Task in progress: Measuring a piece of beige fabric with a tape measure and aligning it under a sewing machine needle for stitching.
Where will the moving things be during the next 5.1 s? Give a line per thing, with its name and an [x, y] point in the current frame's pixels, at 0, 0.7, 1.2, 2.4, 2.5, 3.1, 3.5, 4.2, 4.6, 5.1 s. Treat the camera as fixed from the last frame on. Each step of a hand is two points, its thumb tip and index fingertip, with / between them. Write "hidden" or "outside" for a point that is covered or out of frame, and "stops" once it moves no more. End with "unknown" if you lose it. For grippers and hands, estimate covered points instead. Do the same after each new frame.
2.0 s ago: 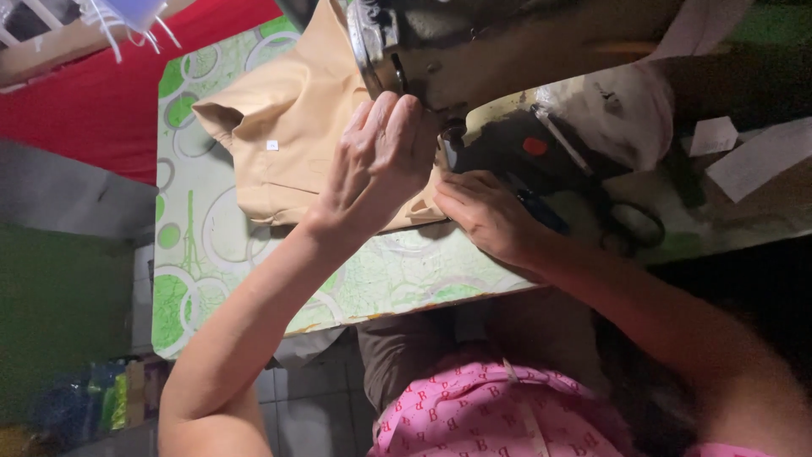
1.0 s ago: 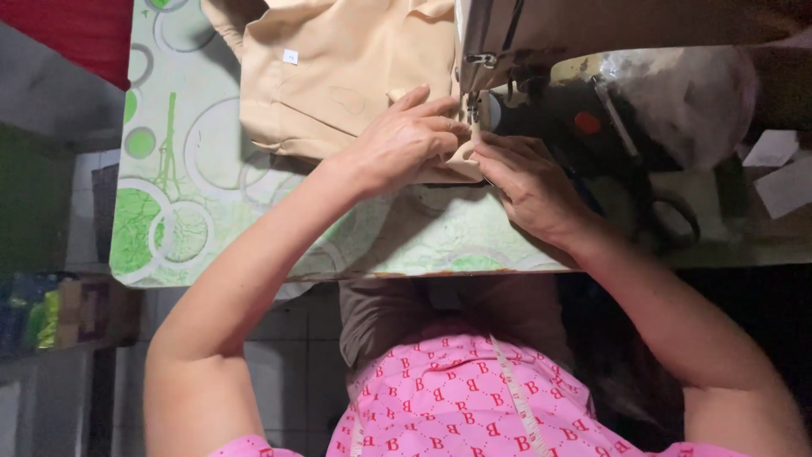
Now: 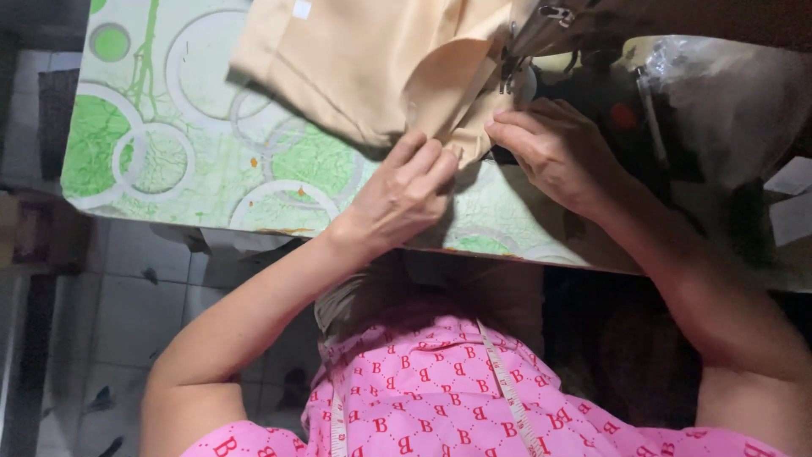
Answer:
beige fabric garment: [374, 44] [383, 54] [389, 55] [389, 52] [390, 51] [392, 54] [393, 55] [392, 48] stops
left hand: [446, 169]/[448, 167] [456, 187]/[460, 179] [451, 162]/[449, 175] [441, 168]/[441, 169] [432, 168]/[435, 175] [446, 186]/[432, 170] [431, 163]/[431, 171] [429, 177]/[430, 179] [429, 177]/[430, 184] [427, 183]/[430, 191]
right hand: [502, 138]/[487, 132] [495, 131]/[486, 138] [488, 130]/[488, 140] [484, 145]/[471, 137] [484, 144]/[471, 136] [485, 136]/[467, 143] [480, 141]/[462, 149] [480, 157]/[468, 151] stops

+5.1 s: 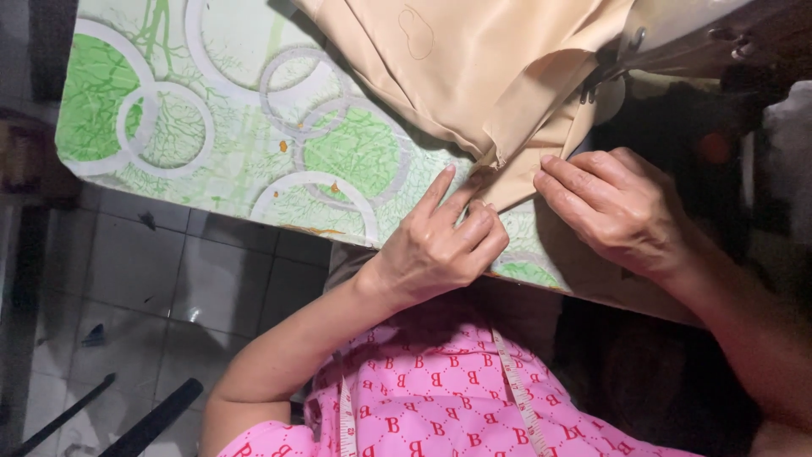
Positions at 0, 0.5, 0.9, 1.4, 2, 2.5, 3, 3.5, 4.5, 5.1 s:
beige fabric garment: [467, 38] [468, 35] [467, 38] [465, 41] [468, 40] [467, 39] [467, 32] [466, 27] [464, 55] [471, 46]
left hand: [488, 215]/[487, 221] [483, 215]/[497, 213] [498, 208]/[497, 212] [492, 202]/[493, 211] [486, 190]/[494, 186] [475, 178]/[482, 180] [483, 182]/[484, 178] [492, 192]/[486, 199] [561, 252]/[560, 255] [558, 212]/[528, 190]
right hand: [548, 188]/[537, 181] [553, 192]/[540, 180] [555, 187]/[537, 174] [550, 178]/[536, 178] [553, 162]/[540, 176] [527, 153]/[539, 161] [525, 156]/[535, 156] [530, 156]/[531, 166] [549, 250]/[550, 236] [559, 250]/[553, 247]

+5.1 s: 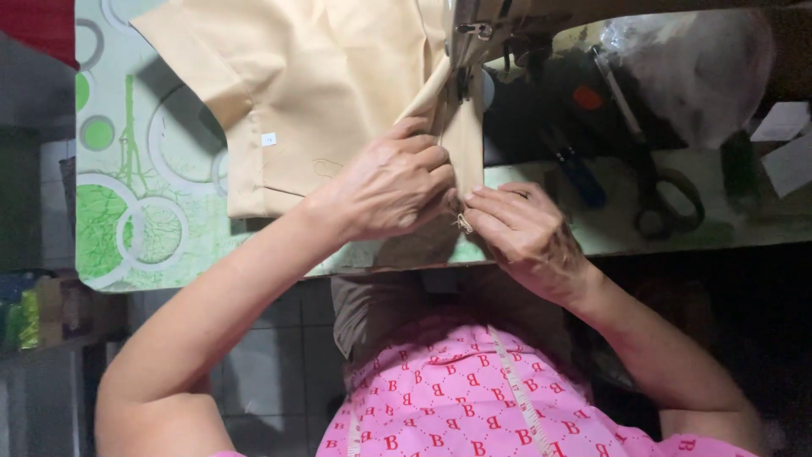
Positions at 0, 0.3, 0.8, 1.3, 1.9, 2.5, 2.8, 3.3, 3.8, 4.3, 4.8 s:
left hand: [458, 192]/[433, 184] [458, 207]/[443, 198] [471, 193]/[479, 149] [482, 198]/[484, 160] [471, 204]/[468, 175] [468, 189]/[466, 161] [465, 174]/[464, 149] [449, 170]/[443, 172] [454, 190]/[450, 195] [457, 194]/[463, 186] [458, 199]/[462, 191]
right hand: [469, 222]/[470, 222] [480, 217]/[471, 220] [477, 223]/[469, 220] [473, 226]/[472, 223] [474, 225]/[467, 216] [476, 212]/[467, 203] [479, 199]/[467, 189] [481, 194]/[463, 176] [486, 195]/[463, 175] [494, 196]/[467, 179] [527, 179]/[487, 176]

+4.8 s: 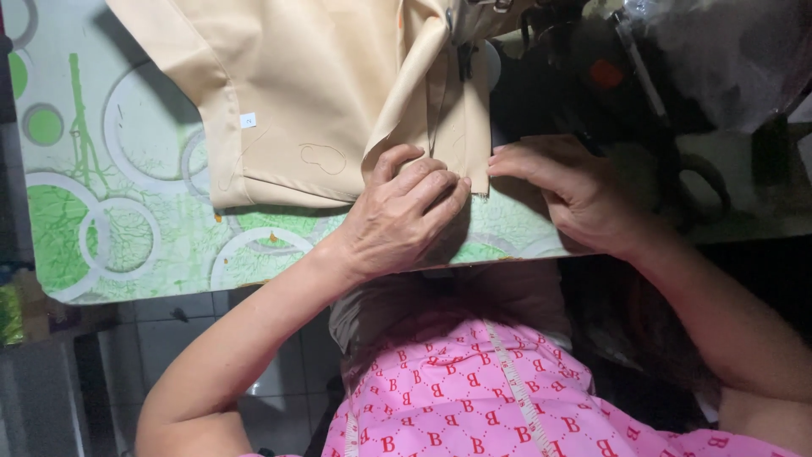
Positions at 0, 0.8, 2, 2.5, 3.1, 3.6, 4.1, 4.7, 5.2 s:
beige fabric garment: [324, 81] [315, 67] [300, 36] [299, 19] [295, 9] [295, 1] outside outside outside
blue thread snips: [590, 159] [590, 159] hidden hidden hidden hidden hidden [577, 144] [482, 86]
left hand: [458, 200]/[463, 188] [459, 198]/[465, 188] [456, 145]/[457, 139] [457, 126]/[459, 105] [456, 116]/[459, 98] [445, 93]/[440, 89] [424, 57]/[433, 49] [425, 30]/[425, 52] [449, 57]/[432, 63]
right hand: [535, 170]/[490, 169] [475, 180]/[471, 169] [475, 138]/[462, 123] [483, 110]/[466, 94] [493, 107]/[466, 92] [502, 99]/[469, 82] [517, 80]/[494, 58] [582, 141]/[572, 107] [482, 100]/[477, 53]

